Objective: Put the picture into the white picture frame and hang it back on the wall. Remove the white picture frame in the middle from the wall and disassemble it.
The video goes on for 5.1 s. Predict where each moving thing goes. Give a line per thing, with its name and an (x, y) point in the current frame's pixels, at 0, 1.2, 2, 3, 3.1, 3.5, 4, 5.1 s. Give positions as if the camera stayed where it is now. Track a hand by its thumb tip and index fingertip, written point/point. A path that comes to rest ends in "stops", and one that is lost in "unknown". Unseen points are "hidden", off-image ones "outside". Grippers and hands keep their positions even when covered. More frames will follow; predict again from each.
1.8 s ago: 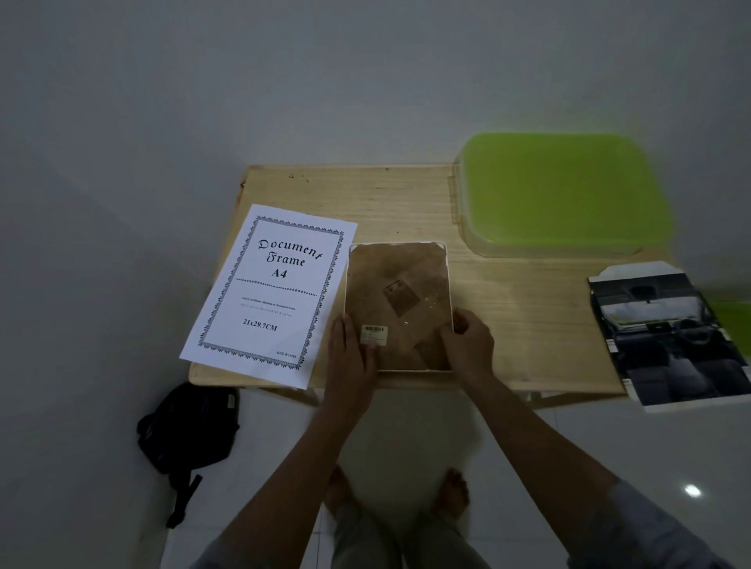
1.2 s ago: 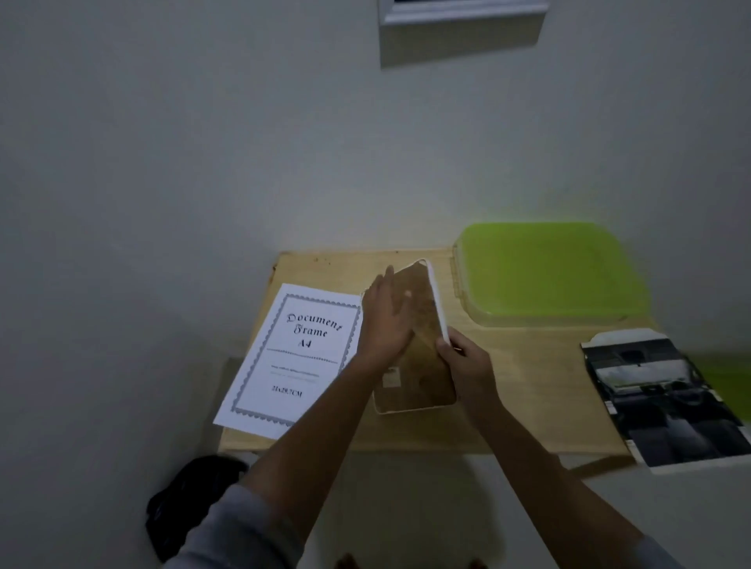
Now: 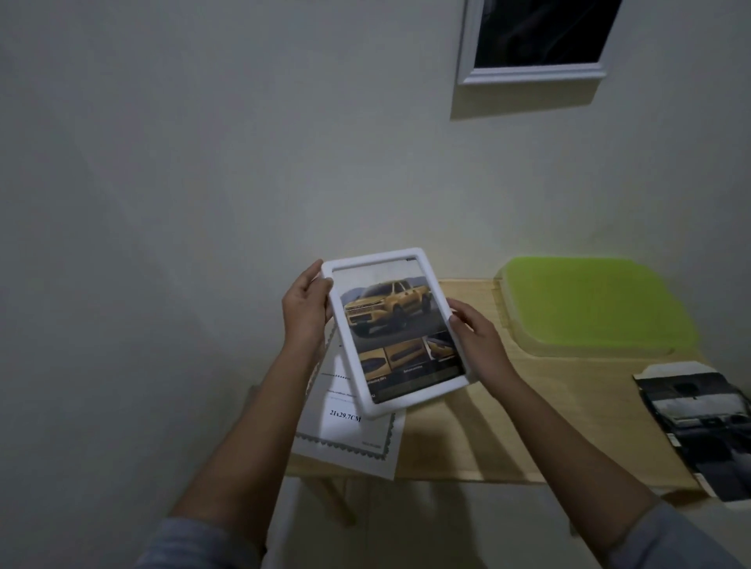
small white frame with yellow truck picture: (397, 331) outside outside outside outside outside stops
large white rectangular picture frame: (540, 29) (540, 29) (540, 29) (540, 29) (540, 29) (540, 29) outside (648, 44)
double-sided car picture with 'Smart Cab' text: (543, 28) (543, 28) (543, 28) (543, 28) (543, 28) (543, 28) outside (581, 71)
left hand: (327, 284)/(321, 266) outside outside outside outside outside (483, 9)/outside (497, 164)/(482, 122)
right hand: (454, 316)/(442, 300) outside outside outside outside outside outside (686, 140)/(702, 96)

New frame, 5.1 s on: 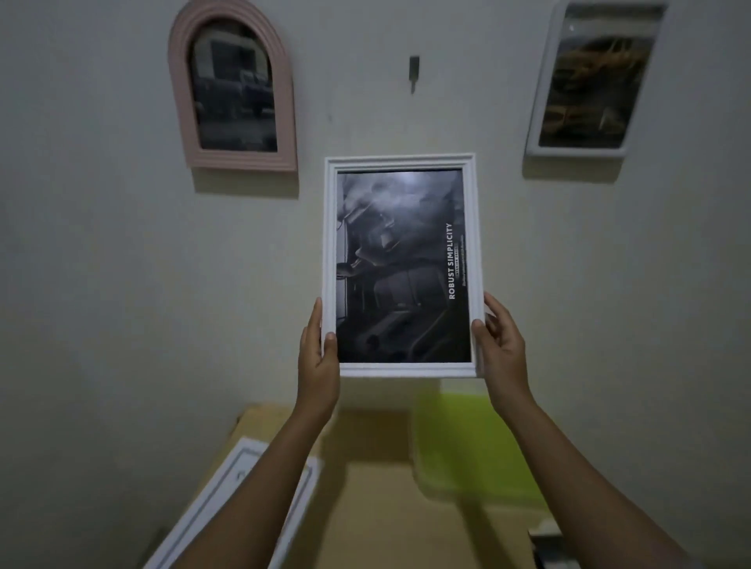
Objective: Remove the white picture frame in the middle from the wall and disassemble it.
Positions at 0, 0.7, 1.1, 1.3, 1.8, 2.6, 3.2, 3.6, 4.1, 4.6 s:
large white rectangular picture frame: (402, 266) (370, 459) (310, 458) (263, 465) (248, 507) outside outside outside outside outside
brown backing board: hidden hidden hidden (275, 453) (249, 507) outside (359, 567) outside outside (357, 566)
double-sided car picture with 'Smart Cab' text: (402, 266) (365, 461) (305, 459) hidden hidden hidden hidden hidden hidden hidden
left hand: (332, 330)/(321, 298) (411, 411)/(363, 375) (322, 422)/(283, 391) (264, 422)/(232, 397) (197, 467)/(198, 441) (300, 542)/(300, 544) (312, 550)/(301, 521) (300, 501)/(296, 489) (301, 470)/(302, 470) (296, 471)/(300, 469)
right hand: (474, 321)/(478, 292) (436, 522)/(429, 477) (355, 531)/(350, 488) (291, 534)/(292, 496) (322, 518)/(337, 493) outside/(415, 563) outside/(420, 568) (389, 531)/(387, 510) (350, 480)/(349, 475) (352, 478)/(350, 478)

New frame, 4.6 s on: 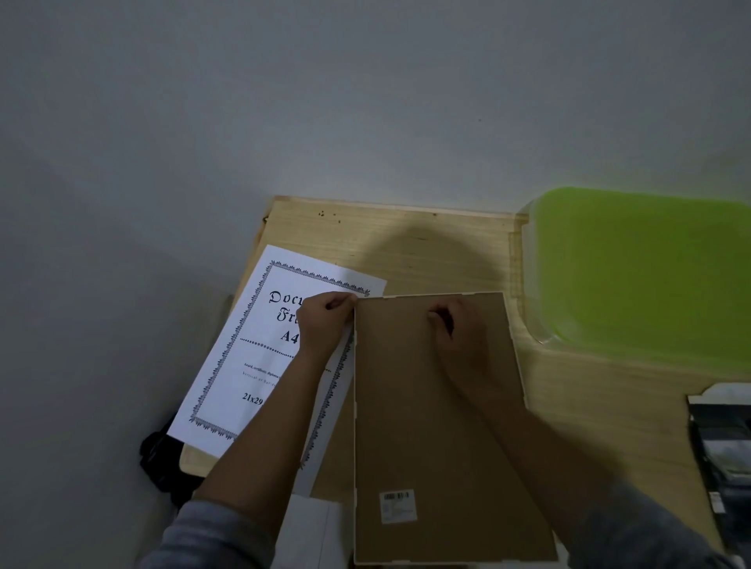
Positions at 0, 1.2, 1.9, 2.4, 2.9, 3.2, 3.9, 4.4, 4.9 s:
large white rectangular picture frame: (444, 420) (444, 411) (441, 423) (427, 424) stops
brown backing board: (444, 420) (440, 414) (423, 405) (395, 395) (484, 513) outside (691, 543) (631, 515) (633, 519)
left hand: (352, 298)/(357, 295) (348, 297)/(353, 292) (339, 303)/(349, 298) (324, 323)/(289, 281) (377, 364)/(336, 294) (586, 486)/(539, 408) (629, 514)/(580, 448) (599, 499)/(533, 432) (616, 514)/(555, 437)
right hand: (433, 314)/(430, 314) (439, 302)/(434, 301) (424, 296)/(419, 296) (404, 271)/(399, 257) (619, 402)/(635, 357) outside outside (692, 515)/(696, 474) (668, 515)/(687, 479)

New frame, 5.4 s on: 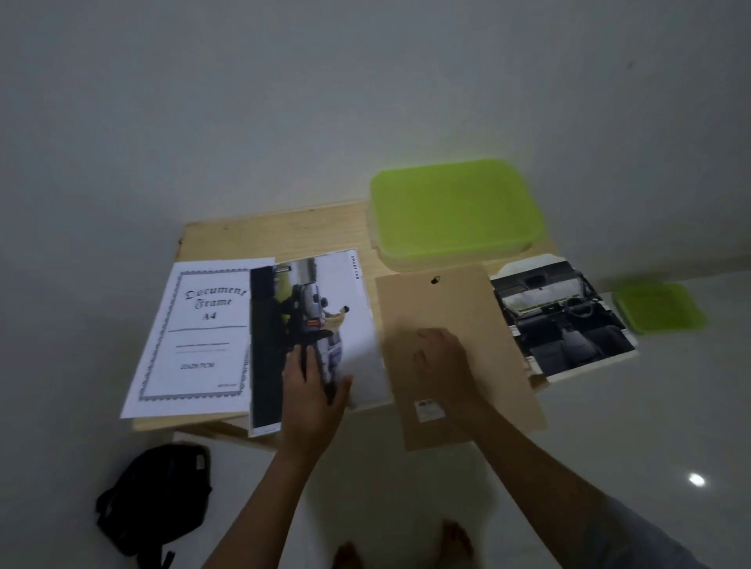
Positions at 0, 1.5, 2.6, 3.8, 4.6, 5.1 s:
double-sided car picture with 'Smart Cab' text: (317, 338) (305, 332) (360, 289) (568, 327) (578, 328) (582, 337)
left hand: (351, 370)/(310, 350) (290, 422)/(250, 380) (306, 352)/(285, 325) (551, 350)/(523, 321) (578, 347)/(556, 313) (578, 351)/(562, 317)
right hand: (420, 350)/(416, 350) (319, 360)/(359, 333) (415, 323)/(426, 290) (644, 342)/(648, 321) (597, 348)/(588, 321) (604, 352)/(593, 328)

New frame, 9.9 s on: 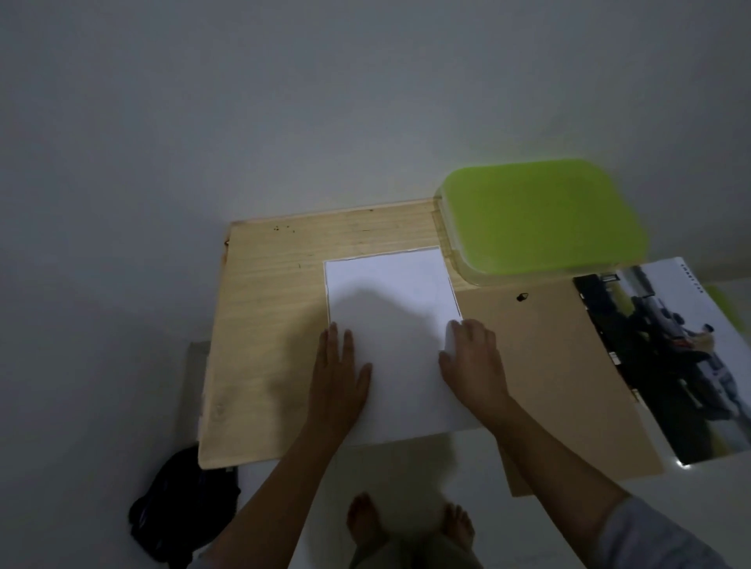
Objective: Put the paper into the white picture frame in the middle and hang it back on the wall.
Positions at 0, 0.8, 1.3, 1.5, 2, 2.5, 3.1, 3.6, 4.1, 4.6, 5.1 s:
large white rectangular picture frame: (397, 340) (367, 342) stops
brown backing board: (552, 378) (552, 378) (552, 378) (552, 378) (510, 379) (513, 384) (534, 425) (403, 429) (373, 361) (367, 353) (366, 348)
white 'Document Frame A4' paper: (397, 340) (364, 343) stops
left hand: (370, 368)/(349, 344) (330, 363)/(299, 333) (450, 356)/(424, 328) (548, 399)/(505, 359) (501, 405)/(468, 368) (485, 395)/(452, 375) (494, 411)/(464, 380) (340, 424)/(315, 391) (314, 361)/(306, 346) (307, 346)/(292, 325) (309, 342)/(293, 321)
right hand: (447, 355)/(454, 330) (415, 352)/(428, 331) (543, 354)/(547, 338) (577, 395)/(574, 369) (561, 405)/(568, 365) (579, 401)/(578, 371) (628, 441)/(619, 413) (477, 425)/(480, 401) (432, 347)/(427, 331) (425, 337)/(427, 316) (421, 330)/(425, 312)

